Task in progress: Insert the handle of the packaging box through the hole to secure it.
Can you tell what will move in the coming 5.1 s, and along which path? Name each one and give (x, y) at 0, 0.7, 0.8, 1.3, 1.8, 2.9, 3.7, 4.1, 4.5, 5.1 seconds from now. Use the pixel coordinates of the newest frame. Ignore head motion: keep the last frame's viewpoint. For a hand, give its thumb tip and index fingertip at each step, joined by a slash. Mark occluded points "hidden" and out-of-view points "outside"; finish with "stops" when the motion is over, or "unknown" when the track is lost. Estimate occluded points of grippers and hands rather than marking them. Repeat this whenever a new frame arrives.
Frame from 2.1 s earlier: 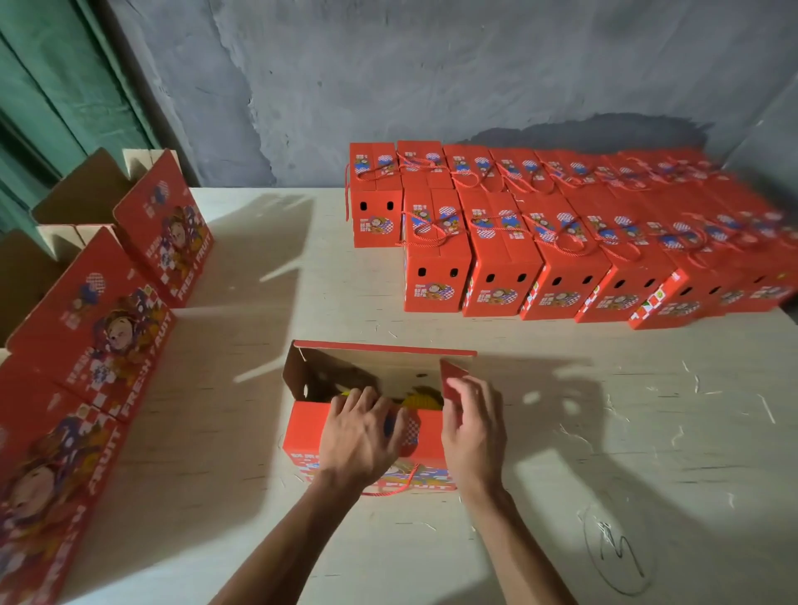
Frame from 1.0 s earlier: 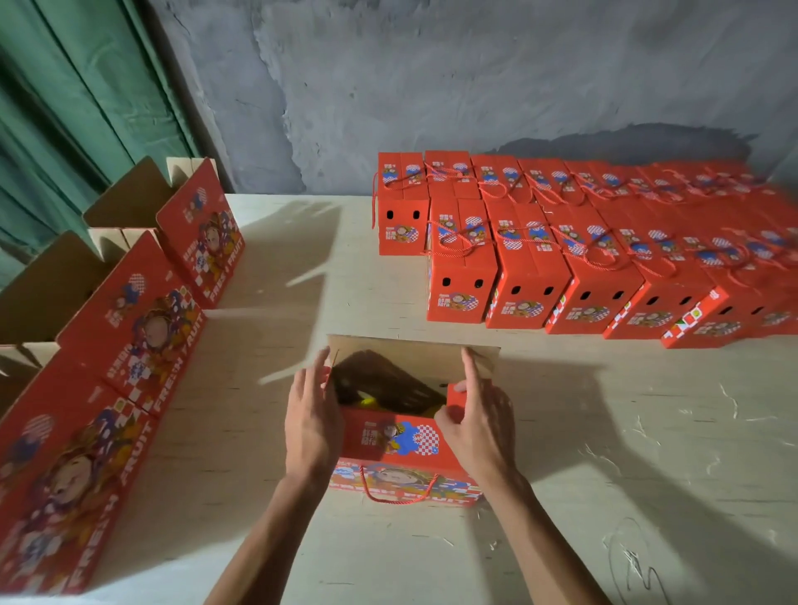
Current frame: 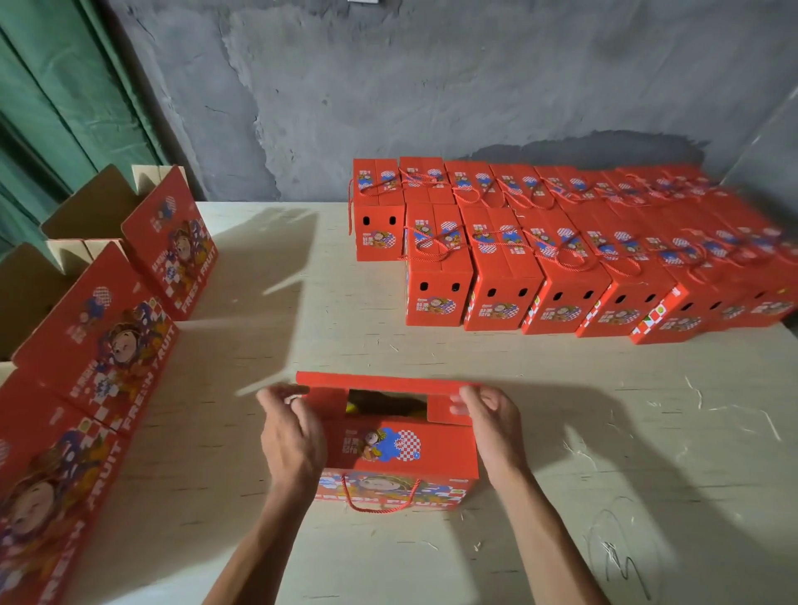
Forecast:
left hand: (290, 402)/(293, 394) (342, 415)/(342, 389) (344, 416)/(342, 392) (362, 412)/(349, 404) (348, 417)/(347, 420) (315, 419)/(324, 410) (344, 419)/(317, 398) (351, 426)/(295, 402) (401, 467)/(383, 402) (391, 478)/(374, 420)
right hand: (465, 387)/(464, 389) (456, 427)/(463, 404) (456, 425)/(464, 405) (450, 425)/(467, 416) (467, 446)/(468, 432) (442, 422)/(463, 425) (420, 421)/(437, 382) (423, 399)/(438, 381) (422, 408)/(432, 375) (422, 417)/(426, 390)

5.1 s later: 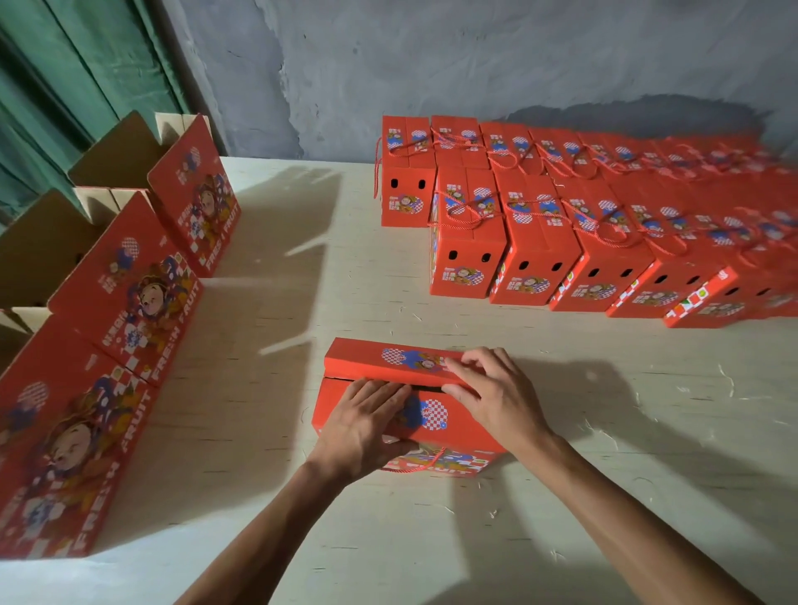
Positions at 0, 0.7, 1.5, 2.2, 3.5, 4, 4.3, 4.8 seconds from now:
left hand: (416, 444)/(401, 387) (434, 438)/(427, 397) (410, 410)/(391, 392) (338, 376)/(341, 366) (329, 374)/(332, 388) (319, 374)/(332, 391) (332, 368)/(342, 387) (331, 367)/(340, 379)
right hand: (450, 387)/(456, 361) (483, 384)/(482, 367) (467, 391)/(481, 388) (360, 373)/(356, 352) (360, 369)/(357, 376) (364, 376)/(355, 381) (425, 390)/(418, 369) (473, 392)/(474, 374)

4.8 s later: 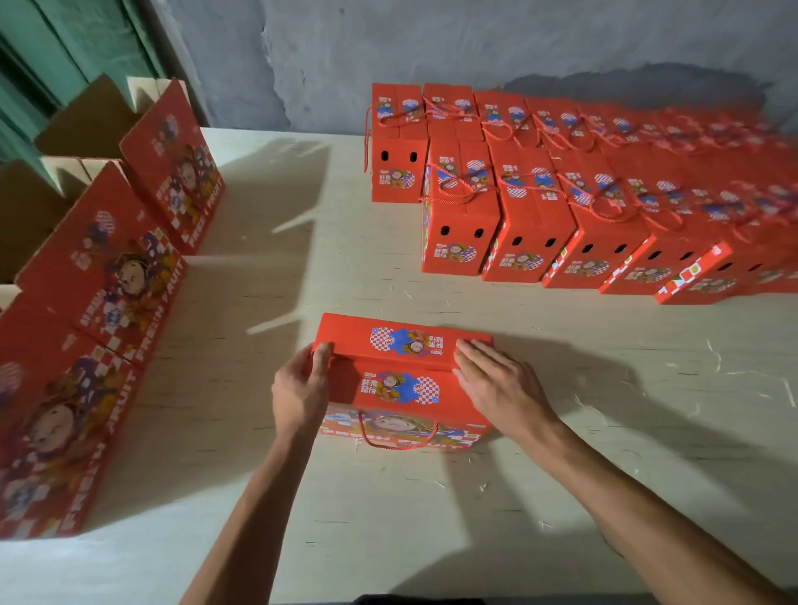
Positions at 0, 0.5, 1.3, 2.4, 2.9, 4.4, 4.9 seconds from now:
red fruit gift box: (403, 380) (403, 381) (404, 382) (397, 370) (379, 368) (368, 372) (362, 313)
left hand: (320, 344)/(329, 357) (322, 346)/(325, 363) (323, 350)/(330, 349) (337, 305)/(339, 322) (364, 375)/(347, 353) (322, 261)/(333, 290) (406, 344)/(386, 305)
right hand: (464, 368)/(465, 350) (466, 388)/(459, 357) (494, 354)/(475, 368) (485, 357)/(488, 345) (462, 350)/(484, 384) (343, 262)/(333, 286) (345, 192)/(336, 208)

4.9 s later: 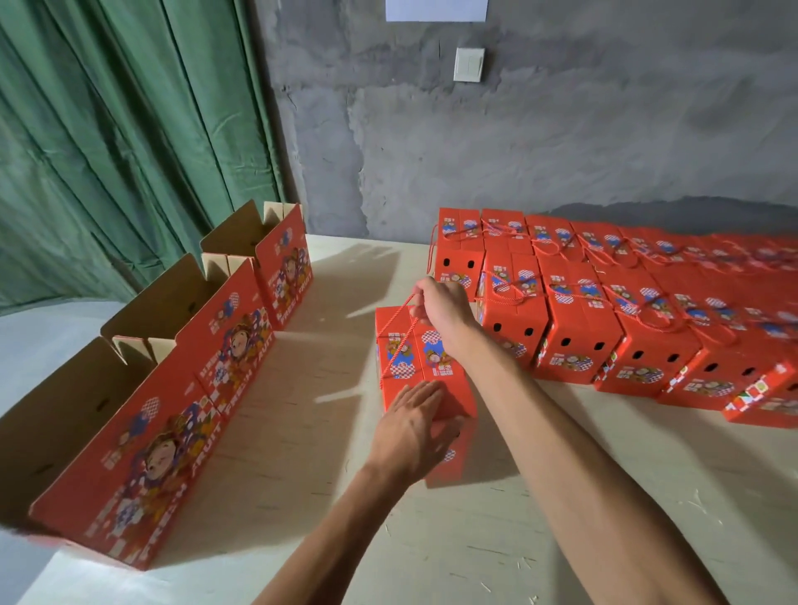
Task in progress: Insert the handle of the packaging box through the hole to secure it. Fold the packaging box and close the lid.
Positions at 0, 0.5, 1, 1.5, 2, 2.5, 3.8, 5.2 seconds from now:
red fruit gift box: (424, 389) (435, 321) (449, 293) (457, 296) (456, 297) (455, 304) stops
red fruit gift box: (106, 449) (106, 449) (106, 449) (106, 449) (106, 449) (106, 449) (215, 461) (426, 432)
left hand: (461, 420)/(445, 384) (441, 343)/(449, 314) (452, 306)/(455, 296) (459, 308)/(461, 302) (448, 308)/(451, 310) (301, 299)/(303, 296) (203, 449)/(219, 446) (440, 424)/(436, 430)
right hand: (422, 292)/(414, 303) (438, 248)/(432, 257) (455, 227)/(448, 234) (464, 235)/(463, 239) (443, 255)/(449, 258) (301, 284)/(309, 274) (248, 377)/(258, 366) (499, 472)/(492, 464)

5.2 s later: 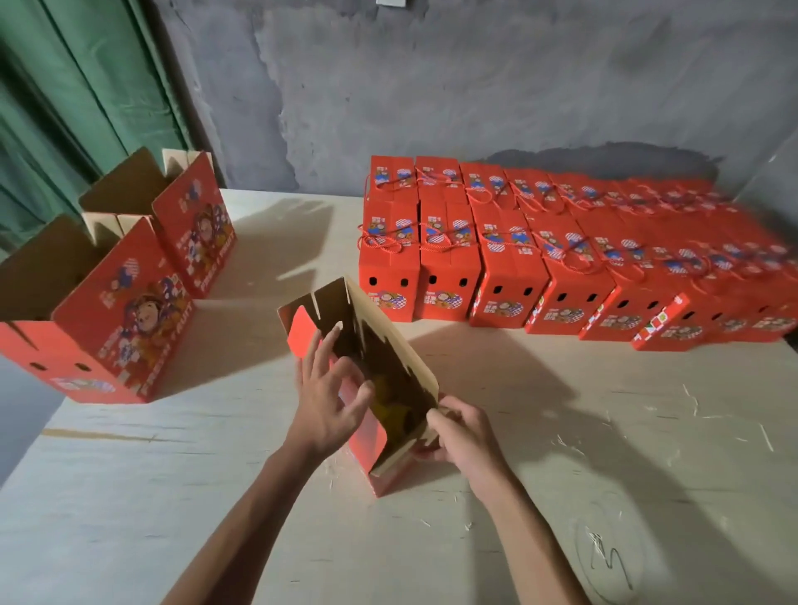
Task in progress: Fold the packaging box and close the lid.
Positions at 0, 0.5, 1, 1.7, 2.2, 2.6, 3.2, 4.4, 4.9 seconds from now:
red fruit gift box: (368, 389) (339, 396) (330, 398) (336, 396) (339, 394) (337, 388) (351, 388) (379, 383) (379, 383)
left hand: (366, 384)/(364, 390) (303, 374)/(336, 362) (283, 420)/(294, 423) (340, 468)/(305, 432) (340, 397)/(289, 367) (325, 322)/(292, 279) (307, 323)/(300, 326) (322, 365)/(328, 345) (324, 388)/(325, 350)
right hand: (429, 423)/(422, 416) (384, 444)/(390, 463) (420, 400)/(416, 374) (423, 428)/(425, 394) (360, 434)/(366, 405) (304, 490)/(324, 424) (378, 420)/(375, 408) (422, 398)/(418, 373) (407, 472)/(427, 386)

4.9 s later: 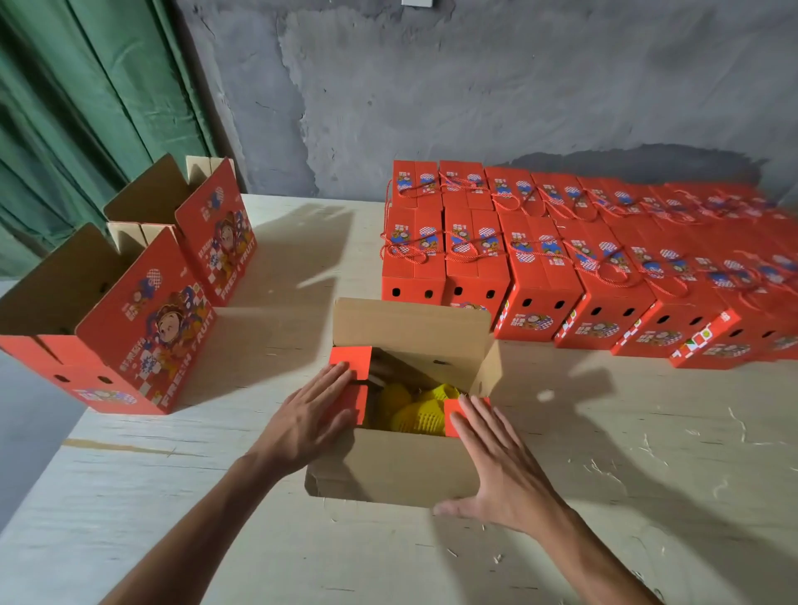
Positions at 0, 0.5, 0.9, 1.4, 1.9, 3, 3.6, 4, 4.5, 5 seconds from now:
left hand: (350, 409)/(350, 368) (303, 363)/(354, 387) (354, 375)/(339, 349) (376, 436)/(360, 374) (382, 430)/(376, 369) (430, 436)/(414, 385) (430, 438)/(422, 381) (396, 389)/(388, 371) (387, 381)/(389, 347) (368, 379)/(373, 345)
right hand: (437, 504)/(457, 408) (465, 420)/(476, 436) (458, 381)/(467, 370) (440, 398)/(460, 399) (444, 377)/(453, 393) (458, 377)/(476, 355) (464, 377)/(475, 363) (459, 389)/(469, 361) (446, 388)/(449, 354) (464, 385)/(448, 352)

